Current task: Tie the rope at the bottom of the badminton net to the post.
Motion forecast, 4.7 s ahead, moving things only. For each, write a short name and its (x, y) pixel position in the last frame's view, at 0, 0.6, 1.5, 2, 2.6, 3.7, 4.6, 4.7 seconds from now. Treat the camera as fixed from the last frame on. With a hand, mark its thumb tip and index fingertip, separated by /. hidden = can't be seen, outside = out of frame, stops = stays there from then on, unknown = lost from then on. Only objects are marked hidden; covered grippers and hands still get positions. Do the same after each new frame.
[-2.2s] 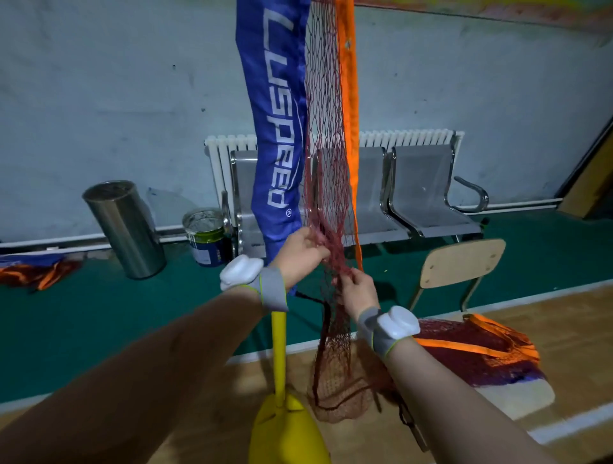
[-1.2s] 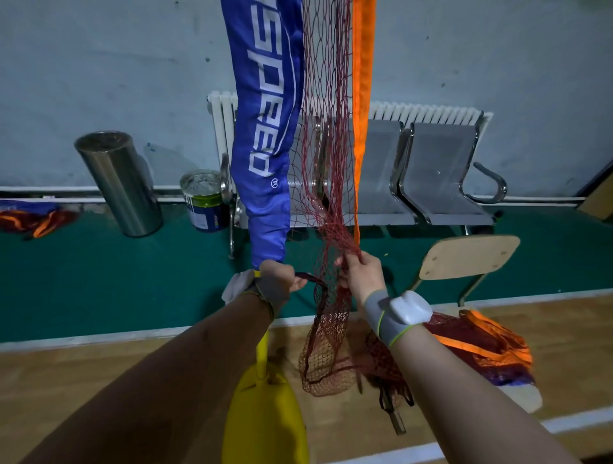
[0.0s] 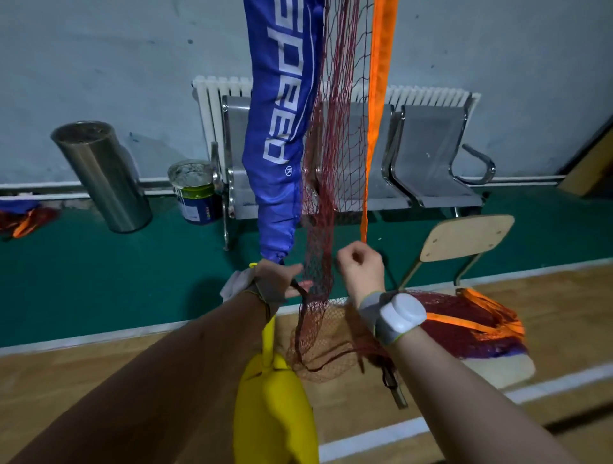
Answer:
red badminton net with orange and black edging: (328, 230) (320, 238) (327, 248) (318, 242) (329, 253) (332, 295) (348, 313) (352, 317)
left hand: (305, 265)/(294, 270) (297, 264)/(295, 278) (293, 293)/(304, 293) (285, 301)/(294, 301) (297, 322)/(315, 315) (290, 360)/(295, 353) (342, 408)/(326, 392) (336, 414)/(317, 392)
right hand: (338, 256)/(341, 263) (294, 300)/(297, 302) (315, 310)/(313, 312) (312, 330)/(319, 328) (334, 322)/(329, 332) (346, 375)/(336, 382) (377, 423)/(403, 446) (381, 421)/(399, 448)

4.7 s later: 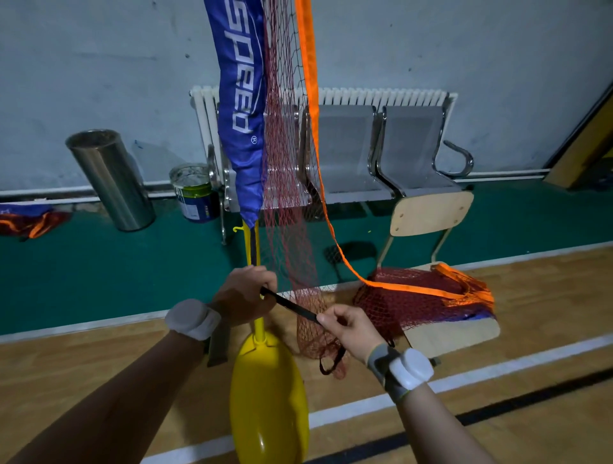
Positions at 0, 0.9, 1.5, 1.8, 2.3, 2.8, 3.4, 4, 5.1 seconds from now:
red badminton net with orange and black edging: (293, 237) (283, 269) (299, 285) (316, 290) (315, 318) (343, 344) (329, 396) (314, 457) outside
left hand: (274, 295)/(270, 297) (269, 344)/(270, 339) (273, 363)/(272, 350) (303, 399)/(324, 383) (292, 410)/(290, 400) (330, 450)/(347, 438) outside outside outside
right hand: (316, 316)/(326, 328) (299, 372)/(311, 375) (327, 390)/(322, 382) (333, 405)/(327, 395) (350, 425)/(366, 437) outside outside outside outside

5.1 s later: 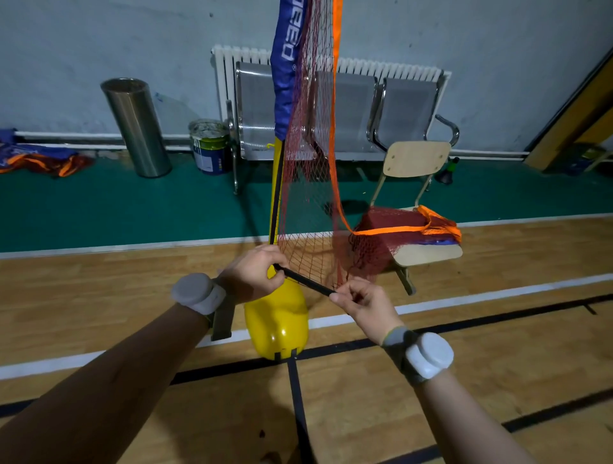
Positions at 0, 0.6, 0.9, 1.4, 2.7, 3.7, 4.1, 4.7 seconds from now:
red badminton net with orange and black edging: (308, 215) (359, 231) (364, 238) (381, 247) (371, 299) (398, 353) (401, 371) (430, 385)
left hand: (284, 271)/(286, 274) (348, 300)/(358, 297) (352, 303)/(349, 302) (353, 298)/(356, 297) (344, 363)/(343, 356) (388, 433)/(395, 430) (380, 440)/(382, 434) (378, 439)/(382, 432)
right hand: (331, 294)/(337, 302) (371, 322)/(367, 320) (380, 332)/(401, 334) (412, 334)/(423, 339) (384, 384)/(390, 382) (422, 455)/(420, 455) outside outside

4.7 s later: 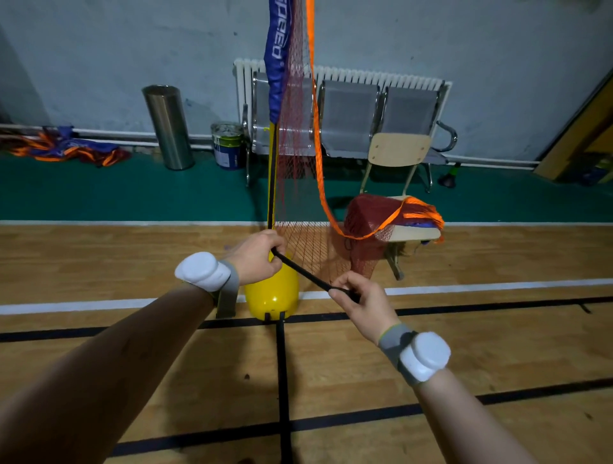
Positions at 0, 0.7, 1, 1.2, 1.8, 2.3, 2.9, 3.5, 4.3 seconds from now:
red badminton net with orange and black edging: (306, 220) (347, 248) (336, 248) (317, 247) (280, 260) (282, 279) (316, 284) (300, 294) (284, 308)
left hand: (277, 257)/(282, 257) (342, 309)/(349, 299) (333, 304)/(329, 301) (309, 305)/(304, 304) (261, 307)/(256, 307) (268, 321)/(279, 312) (325, 357)/(328, 350) (284, 348)/(284, 343) (249, 356)/(252, 353)
right hand: (330, 290)/(332, 292) (361, 319)/(352, 308) (353, 319)/(354, 318) (333, 326)/(340, 329) (311, 350)/(316, 354) (304, 373)/(303, 371) (342, 372)/(344, 368) (333, 386)/(344, 391) (319, 424)/(317, 417)

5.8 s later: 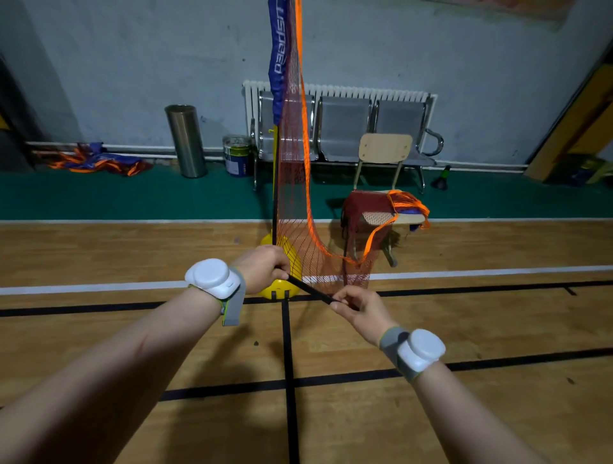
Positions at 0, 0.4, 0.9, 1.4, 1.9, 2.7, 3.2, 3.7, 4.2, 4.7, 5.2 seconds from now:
red badminton net with orange and black edging: (302, 234) (294, 251) (271, 267) (259, 275) (281, 281) (359, 306) (341, 332) (305, 330) (280, 364) (286, 391) (269, 439)
left hand: (286, 271)/(284, 272) (286, 308)/(296, 309) (269, 313)/(265, 311) (244, 307)/(240, 307) (254, 305)/(250, 305) (359, 382)/(374, 367) (338, 396)/(329, 390) (272, 394)/(265, 396) (243, 419)/(246, 410) outside outside
right hand: (330, 304)/(331, 303) (293, 331)/(290, 324) (283, 337)/(289, 337) (288, 350)/(295, 363) (327, 366)/(329, 369) (375, 410)/(367, 393) (365, 438)/(387, 445) (343, 454)/outside outside outside outside

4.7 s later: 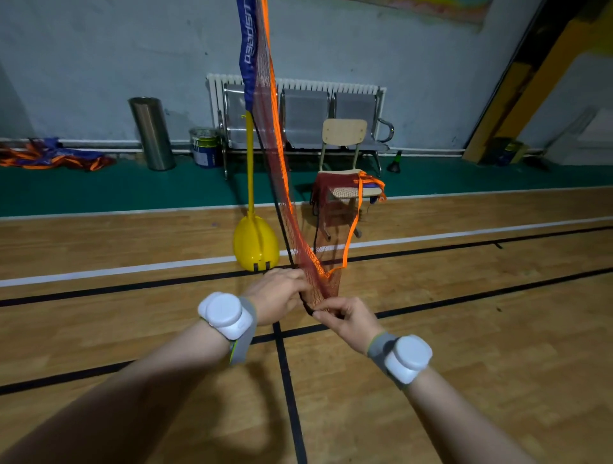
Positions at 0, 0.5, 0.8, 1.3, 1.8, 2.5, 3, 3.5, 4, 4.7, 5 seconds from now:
red badminton net with orange and black edging: (299, 234) (291, 262) (287, 262) (293, 257) (301, 262) (337, 269) (354, 279) (395, 297) (389, 305) (345, 350) (331, 376)
left hand: (306, 298)/(311, 293) (295, 310)/(294, 307) (281, 315)/(279, 316) (276, 316)/(276, 319) (295, 328)/(303, 310) (346, 337)/(344, 332) (343, 343)/(341, 341) (390, 368)/(398, 360) (418, 402)/(414, 380) (345, 434)/(337, 434) (307, 450)/(302, 456)
right hand: (313, 313)/(309, 312) (321, 328)/(327, 327) (323, 343)/(327, 340) (329, 341)/(334, 345) (325, 346)/(317, 342) (367, 350)/(377, 350) (394, 371)/(407, 378) (419, 396)/(407, 388) (417, 410)/(408, 402) (390, 449)/(398, 445) outside

